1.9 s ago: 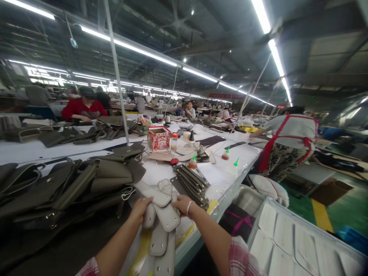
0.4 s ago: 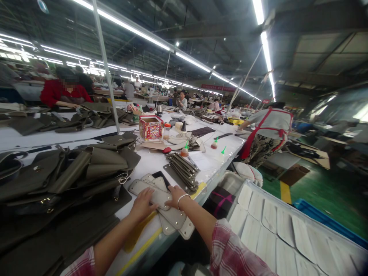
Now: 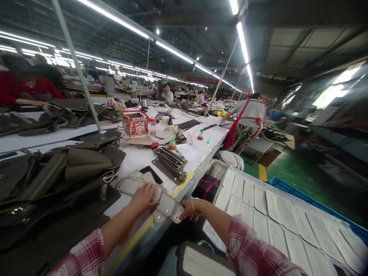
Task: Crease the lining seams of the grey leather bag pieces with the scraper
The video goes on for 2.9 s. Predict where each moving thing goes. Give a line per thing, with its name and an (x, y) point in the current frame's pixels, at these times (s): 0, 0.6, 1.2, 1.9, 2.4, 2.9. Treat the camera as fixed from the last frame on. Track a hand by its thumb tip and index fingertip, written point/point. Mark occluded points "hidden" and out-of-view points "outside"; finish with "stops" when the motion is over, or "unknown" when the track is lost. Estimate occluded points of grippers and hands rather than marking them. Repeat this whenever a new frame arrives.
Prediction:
dark grey leather base panel with pale backing: (177, 213) (188, 212) (213, 194) outside outside outside
left hand: (157, 202)/(157, 188) (154, 207)/(154, 190) (162, 219)/(163, 202) unknown
right hand: (179, 218)/(179, 211) (172, 184)/(170, 184) (191, 160)/(187, 159) outside outside outside

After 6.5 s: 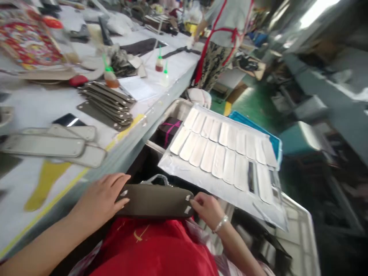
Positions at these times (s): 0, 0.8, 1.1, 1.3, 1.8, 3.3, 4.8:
dark grey leather base panel with pale backing: (155, 202) (155, 201) (155, 200) (154, 200) (148, 196) (155, 201) (154, 206)
dark grey leather bag body: hidden hidden hidden hidden hidden (156, 211) (154, 218)
left hand: (135, 196)/(136, 179) (190, 213)/(194, 193) (190, 213)/(194, 193) (191, 213)/(195, 191) (111, 193)/(109, 199) (150, 217)/(156, 182) (136, 235)/(143, 210)
right hand: (194, 200)/(197, 207) (197, 204)/(200, 208) (198, 205)/(201, 208) (196, 204)/(200, 204) (159, 205)/(166, 178) (158, 219)/(163, 184) (164, 241)/(165, 212)

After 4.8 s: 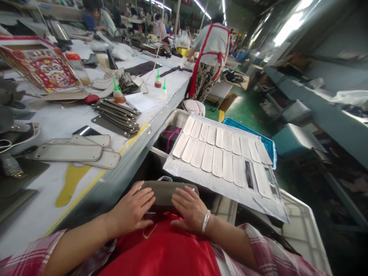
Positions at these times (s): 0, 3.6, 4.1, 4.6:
beige slotted oval frame: hidden hidden (169, 205) (160, 203)

